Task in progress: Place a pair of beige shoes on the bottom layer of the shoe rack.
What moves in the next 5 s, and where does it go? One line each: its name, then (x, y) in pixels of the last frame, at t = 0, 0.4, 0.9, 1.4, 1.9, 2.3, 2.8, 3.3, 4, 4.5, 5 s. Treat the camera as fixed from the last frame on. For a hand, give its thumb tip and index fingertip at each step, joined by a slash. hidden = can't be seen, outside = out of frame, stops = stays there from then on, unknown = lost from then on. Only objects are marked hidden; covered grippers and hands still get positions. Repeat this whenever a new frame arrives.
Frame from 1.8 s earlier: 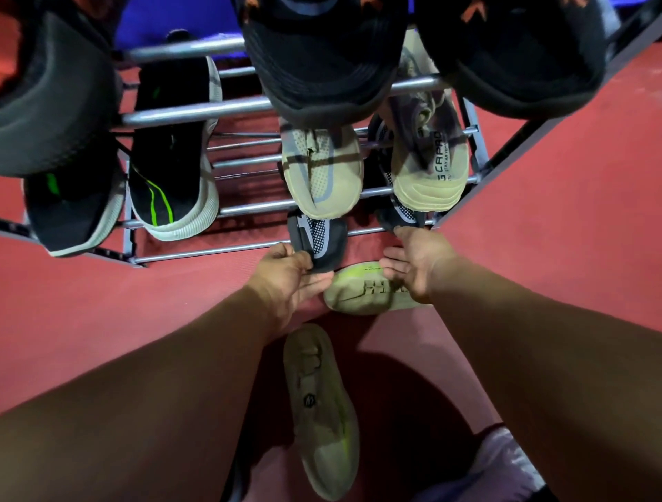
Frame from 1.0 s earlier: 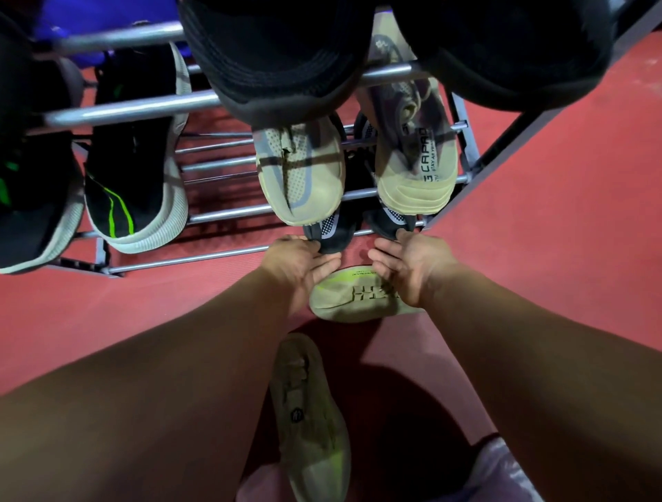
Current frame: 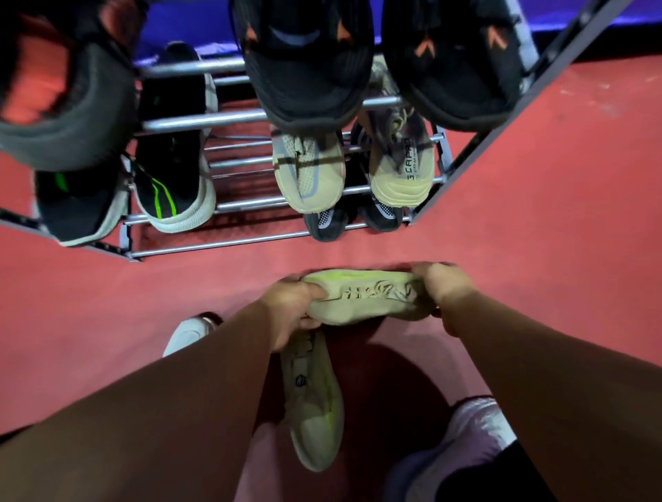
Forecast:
beige laced shoe with lime stripe: (367, 296) (263, 351) (149, 428) (143, 393) (136, 368) (144, 347) (135, 344) (143, 325) (138, 306) (164, 305) (166, 300)
beige shoe with lime stripe and round logo: (312, 395) (312, 395) (312, 395) (312, 395) (312, 391) (296, 304) (285, 269) (220, 234) (232, 230) stops
left hand: (327, 294)/(322, 282) (233, 339)/(233, 336) (120, 412)/(123, 405) (117, 363)/(113, 370) (112, 371)/(105, 371) (152, 341)/(154, 343) (137, 348)/(131, 330) (145, 333)/(143, 329) (144, 322)/(129, 317) (128, 299)/(136, 295) (138, 353)/(159, 343)
right hand: (413, 274)/(407, 276) (359, 318)/(357, 325) (305, 383)/(305, 393) (307, 347)/(306, 351) (289, 343)/(293, 313) (325, 266)/(338, 277) (329, 259)/(328, 258) (226, 248)/(226, 246) (236, 249)/(238, 248) (213, 316)/(200, 306) (209, 232)/(204, 232)

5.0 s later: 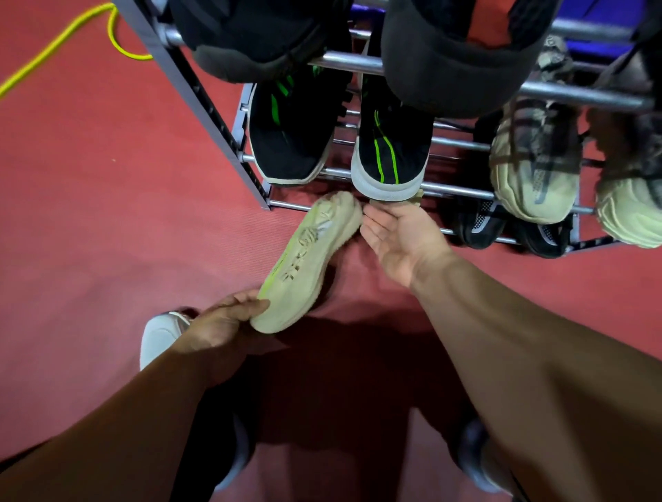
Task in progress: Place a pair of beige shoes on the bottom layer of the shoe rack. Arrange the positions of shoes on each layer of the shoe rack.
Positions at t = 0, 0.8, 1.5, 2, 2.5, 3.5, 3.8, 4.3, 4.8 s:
beige laced shoe with lime stripe: (307, 261) (318, 197) (319, 189) (323, 200) stops
beige shoe with lime stripe and round logo: (396, 209) (396, 210) (381, 212) stops
left hand: (271, 305)/(281, 299) (309, 218)/(299, 194) (311, 214)/(307, 199) (330, 263)/(316, 252) unknown
right hand: (375, 204)/(364, 202) (400, 206)/(402, 205) (387, 216)/(388, 201) (489, 276)/(484, 267) unknown

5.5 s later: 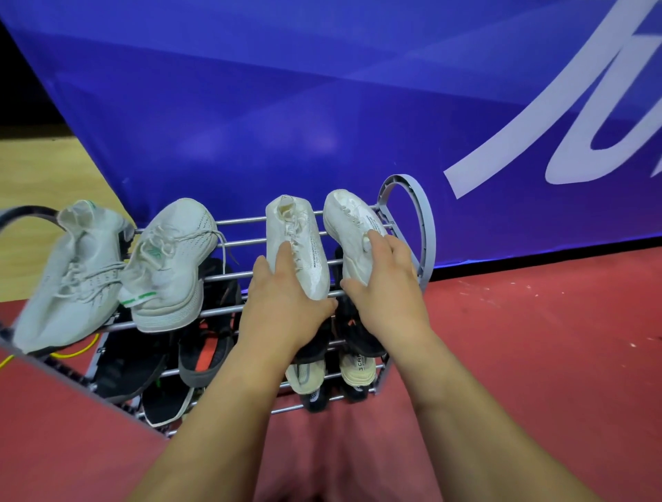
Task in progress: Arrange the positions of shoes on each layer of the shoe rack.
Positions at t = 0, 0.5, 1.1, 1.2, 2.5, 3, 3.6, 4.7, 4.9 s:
white sneaker with black lettering: (298, 246) (270, 221) (279, 235) (282, 246) (274, 231) (290, 241) (286, 255) (300, 249) (281, 249)
white sneaker with black lettering: (357, 234) (346, 241) (367, 215) (367, 215) (367, 215) (367, 215) (351, 242) (353, 243) (342, 247)
left hand: (340, 301)/(289, 242) (260, 234)/(275, 234) (224, 255)/(274, 239) (224, 269)/(275, 251) (188, 209)/(208, 217) (274, 276)/(294, 257) (290, 299)/(278, 250) (335, 294)/(293, 234) (277, 274)/(262, 227)
right hand: (350, 280)/(370, 231) (349, 208)/(344, 213) (362, 188)/(335, 217) (371, 187)/(337, 217) (329, 220)/(317, 227) (270, 265)/(308, 238) (358, 239)/(367, 214) (348, 279)/(361, 248) (339, 233)/(344, 207)

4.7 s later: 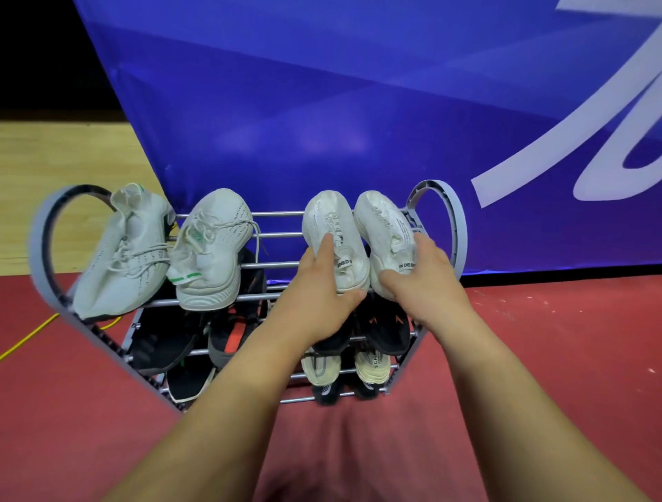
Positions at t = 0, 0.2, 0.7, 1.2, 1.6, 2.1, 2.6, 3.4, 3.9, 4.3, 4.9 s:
white sneaker with green tag: (212, 248) (212, 248) (212, 248) (198, 248) (199, 243) (203, 246) (176, 244) stops
white sneaker with green tag: (124, 255) (124, 255) (124, 255) (124, 255) (124, 255) (124, 255) (123, 245) (134, 201) (188, 244) (174, 232) (119, 253)
left hand: (368, 289)/(331, 228) (318, 264)/(305, 220) (130, 268)/(126, 243) (150, 277)/(122, 246) (185, 273)/(193, 283) (173, 271)/(158, 247) (150, 297)/(102, 259) (83, 253)/(85, 226) (57, 276)/(118, 241) (84, 238)/(114, 231) (112, 283)/(132, 267)
right hand: (383, 275)/(395, 247) (380, 230)/(385, 206) (217, 263)/(233, 255) (171, 300)/(212, 267) (192, 297)/(219, 264) (219, 273)/(229, 232) (184, 244)/(188, 239) (250, 211)/(244, 233) (282, 205)/(253, 223) (213, 223)/(210, 221) (94, 299)/(142, 254)

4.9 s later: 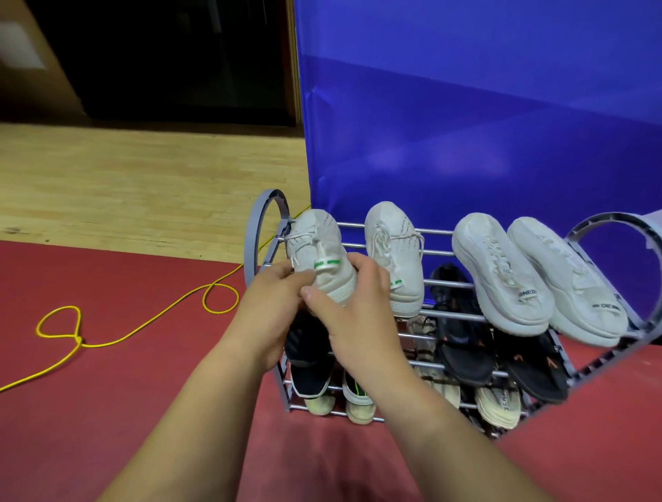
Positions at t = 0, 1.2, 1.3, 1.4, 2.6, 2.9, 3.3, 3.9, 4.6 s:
white sneaker with black lettering: (502, 273) (502, 273) (502, 273) (502, 273) (502, 273) (502, 273) (515, 272) (497, 271) (497, 271)
white sneaker with green tag: (395, 256) (393, 252) (388, 253) (384, 252) (376, 255) stops
black shoe with orange marks: (460, 331) (460, 331) (460, 331) (460, 331) (460, 331) (460, 331) (460, 331) (460, 331) (513, 365)
left hand: (314, 281)/(329, 268) (331, 304)/(306, 258) (329, 302)/(301, 255) (327, 298)/(296, 252) (362, 264)/(339, 226) (520, 326)/(477, 277) (565, 326)/(530, 290) (515, 374)/(509, 388) (447, 384)/(454, 373)
right hand: (307, 293)/(340, 258) (369, 296)/(397, 267) (366, 296)/(393, 269) (362, 296)/(389, 270) (409, 270)/(418, 248) (614, 311)/(630, 276) (592, 340)/(600, 310) (605, 405)/(608, 422) (518, 378)/(518, 389)

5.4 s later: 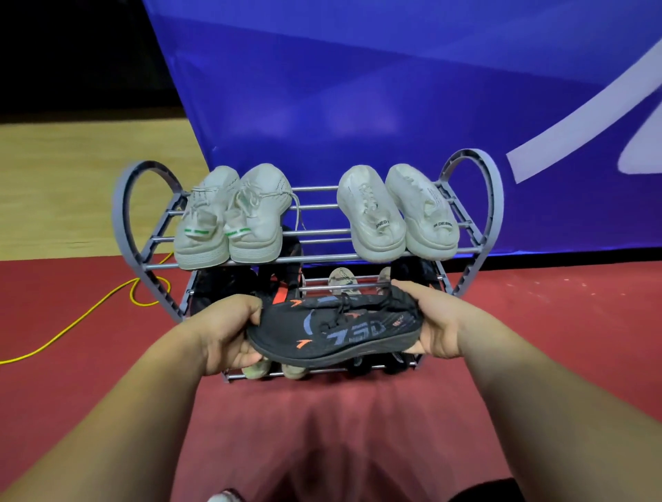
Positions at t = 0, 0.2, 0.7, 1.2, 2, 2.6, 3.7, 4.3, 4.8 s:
black shoe with orange marks: (334, 327) (358, 321) (388, 298) (362, 292) (375, 287) (376, 287) (397, 292) stops
black shoe with orange marks: (416, 273) (416, 273) (416, 273) (416, 273) (416, 273) (420, 285) (494, 293) (516, 329) (432, 366)
left hand: (260, 327)/(268, 323) (292, 301)/(293, 305) (352, 284)/(357, 285) (352, 309)/(356, 304) (358, 303)/(361, 291) (358, 303)/(358, 288) (412, 309)/(420, 311) (452, 355)/(466, 350) (420, 376)/(420, 379)
right hand: (387, 286)/(376, 308) (412, 318)/(403, 337) (405, 314)/(393, 313) (363, 313)/(352, 312) (377, 301)/(367, 305) (415, 297)/(398, 321) (534, 292)/(517, 307) (578, 247)/(561, 283) (454, 349)/(465, 364)

